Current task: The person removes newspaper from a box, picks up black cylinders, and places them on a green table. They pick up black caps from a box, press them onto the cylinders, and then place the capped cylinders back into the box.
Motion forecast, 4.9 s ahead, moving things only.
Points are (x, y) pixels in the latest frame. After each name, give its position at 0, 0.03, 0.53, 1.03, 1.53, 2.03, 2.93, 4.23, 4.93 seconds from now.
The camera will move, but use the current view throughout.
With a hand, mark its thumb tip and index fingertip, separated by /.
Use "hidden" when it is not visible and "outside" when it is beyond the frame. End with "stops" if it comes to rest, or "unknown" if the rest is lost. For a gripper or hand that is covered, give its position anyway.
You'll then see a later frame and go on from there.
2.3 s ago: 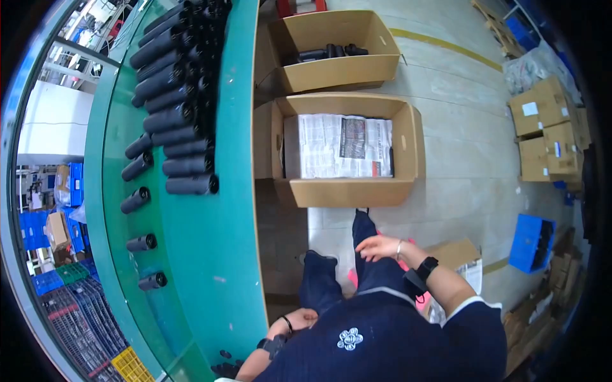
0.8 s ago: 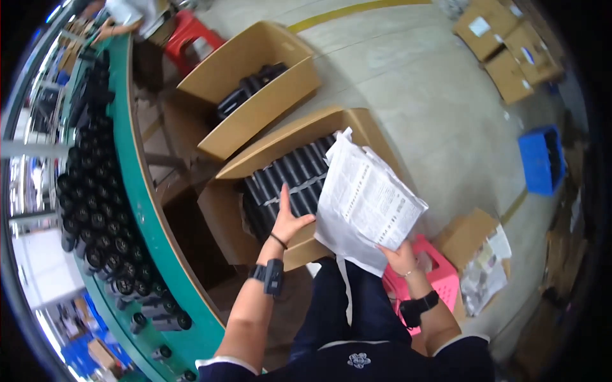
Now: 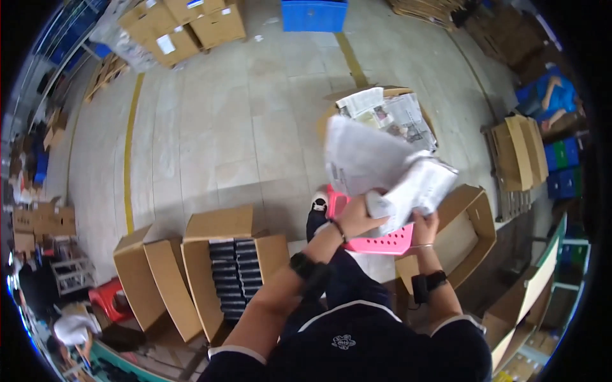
newspaper sheet: (385, 172) (403, 169) (437, 116) (399, 132) (389, 129) (391, 132) (394, 127) hidden hidden
left hand: (384, 228)/(388, 201) (401, 212)/(404, 191) (390, 126)/(389, 127) (360, 131)/(346, 126) (362, 154)/(371, 143) (366, 158)/(377, 149) (304, 205)/(296, 199) (261, 310)/(263, 310) (266, 291)/(260, 297)
right hand: (417, 214)/(420, 207) (430, 206)/(434, 201) (433, 140)/(438, 129) (393, 141)/(393, 126) (396, 147)/(410, 144) (403, 136)/(415, 125) (336, 219)/(337, 219) (257, 254)/(254, 248) (258, 259)/(253, 245)

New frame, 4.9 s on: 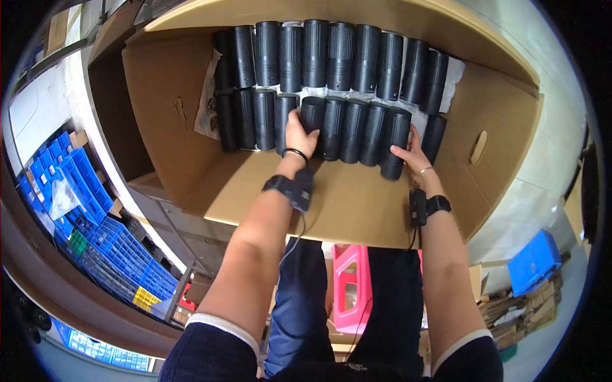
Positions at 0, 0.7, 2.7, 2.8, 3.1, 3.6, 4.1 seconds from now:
bunch of black cylinders: (354, 132) (363, 139) (146, 330) (146, 329) (151, 331) (162, 327) (166, 330)
left hand: (315, 131)/(298, 112) (348, 140)/(333, 114) (147, 347)/(145, 331) (148, 348)/(147, 331) (151, 350)/(160, 327) (170, 341)/(181, 329) (164, 346)/(176, 337)
right hand: (392, 147)/(409, 127) (382, 144)/(383, 125) (132, 340)/(121, 305) (132, 337)/(120, 303) (135, 344)/(122, 310) (141, 343)/(124, 306) (142, 339)/(141, 311)

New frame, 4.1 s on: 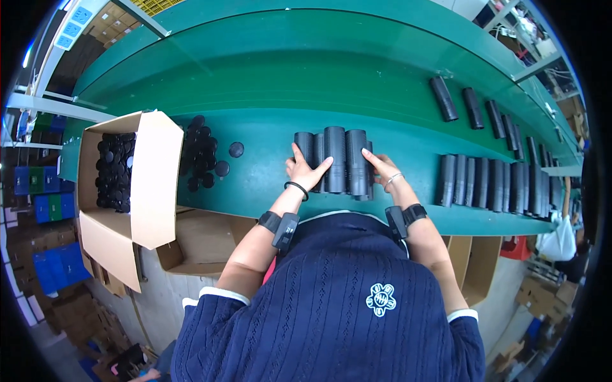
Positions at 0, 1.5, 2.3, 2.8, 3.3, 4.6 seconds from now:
bunch of black cylinders: (334, 162) (358, 181) (369, 203) (376, 184) stops
black cylinder: hidden hidden hidden (448, 348) (395, 321) (411, 216)
left hand: (332, 162)/(290, 146) (369, 166)/(371, 149) (387, 175)/(389, 157) (383, 172)/(387, 156) (392, 186)/(385, 170) (401, 232)/(418, 202)
right hand: (365, 151)/(372, 158) (370, 162)/(379, 162) (380, 206)/(399, 200) (468, 341)/(480, 345) (385, 317)/(414, 310) (403, 229)/(425, 207)

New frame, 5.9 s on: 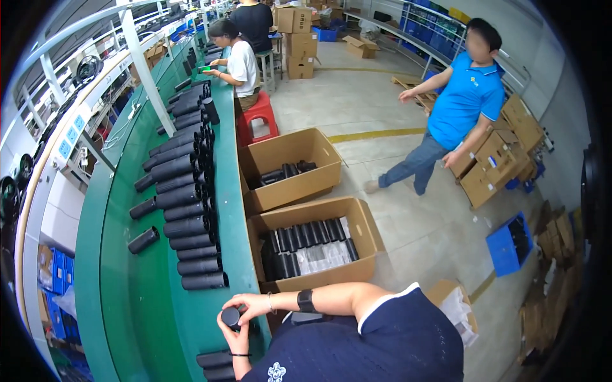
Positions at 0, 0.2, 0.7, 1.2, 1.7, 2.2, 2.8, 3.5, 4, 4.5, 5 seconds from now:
black cylinder: (231, 318) (230, 321) (232, 321) (230, 321) (243, 321) (240, 321) (243, 275) outside hidden hidden hidden
left hand: (246, 319)/(224, 311) (246, 322)/(223, 313) (247, 322)/(224, 314) (243, 319)/(221, 312) (258, 324)/(234, 313) (254, 321)/(230, 314) (230, 343)/(213, 339) outside outside outside outside
right hand: (242, 325)/(223, 309) (242, 326)/(222, 311) (242, 327)/(223, 313) (295, 251)/(290, 243) (252, 329)/(230, 312) (248, 329)/(227, 315) (238, 261)/(228, 248) outside unknown

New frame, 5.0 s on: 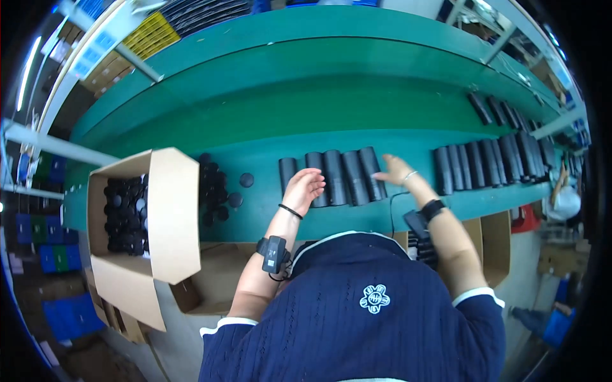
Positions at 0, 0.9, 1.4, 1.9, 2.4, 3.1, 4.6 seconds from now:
black cylinder: (372, 174) (394, 203) (398, 189) (410, 165) (422, 98) (438, 102) (438, 102)
black cylinder: (355, 178) (355, 178) (355, 178) (355, 178) (358, 183) (390, 169) (409, 103)
black cylinder: (335, 178) (335, 178) (335, 178) (335, 178) (335, 178) (335, 178) (380, 176)
left hand: (312, 174)/(316, 172) (394, 219)/(399, 193) (395, 198)/(396, 183) (381, 153)/(388, 146) (356, 180)/(345, 155) (386, 181)/(380, 168) (392, 190)/(378, 162)
right hand: (372, 176)/(383, 156) (407, 208)/(404, 199) (403, 192)/(397, 181) (408, 193)/(415, 165) (413, 116)/(420, 101) (387, 171)/(378, 165) (388, 167)/(380, 158)

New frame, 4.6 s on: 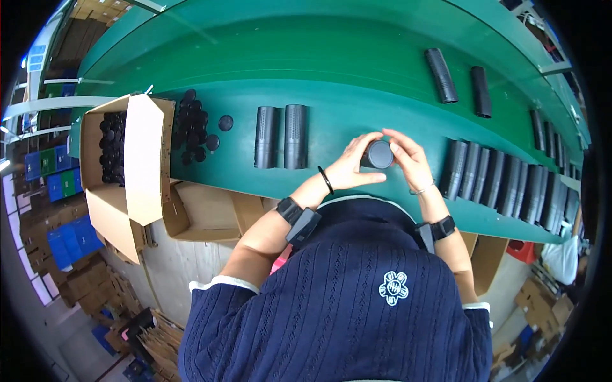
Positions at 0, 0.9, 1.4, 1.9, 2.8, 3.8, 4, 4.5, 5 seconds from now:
black cylinder: (378, 155) (377, 158) (308, 168) (236, 190) (333, 160) (367, 154) (365, 157) stops
round black cap: (381, 154) (380, 154) (298, 117) hidden hidden hidden hidden hidden hidden
round black cap: (226, 122) (226, 122) (226, 122) (231, 123) (392, 154) (387, 157) (377, 157) (381, 160) (370, 159)
left hand: (383, 179)/(380, 138) (385, 174)/(375, 140) (320, 180)/(303, 151) (238, 196)/(229, 174) (348, 170)/(343, 135) (371, 175)/(376, 139) (378, 180)/(378, 140) (382, 175)/(381, 145) (372, 171)/(375, 143)
right hand: (390, 149)/(384, 133) (379, 172)/(379, 140) (301, 108)/(298, 107) (243, 134)/(233, 115) (415, 161)/(393, 129) (386, 174)/(390, 138) (381, 173)/(381, 144) (382, 178)/(380, 150) (372, 171)/(371, 148)

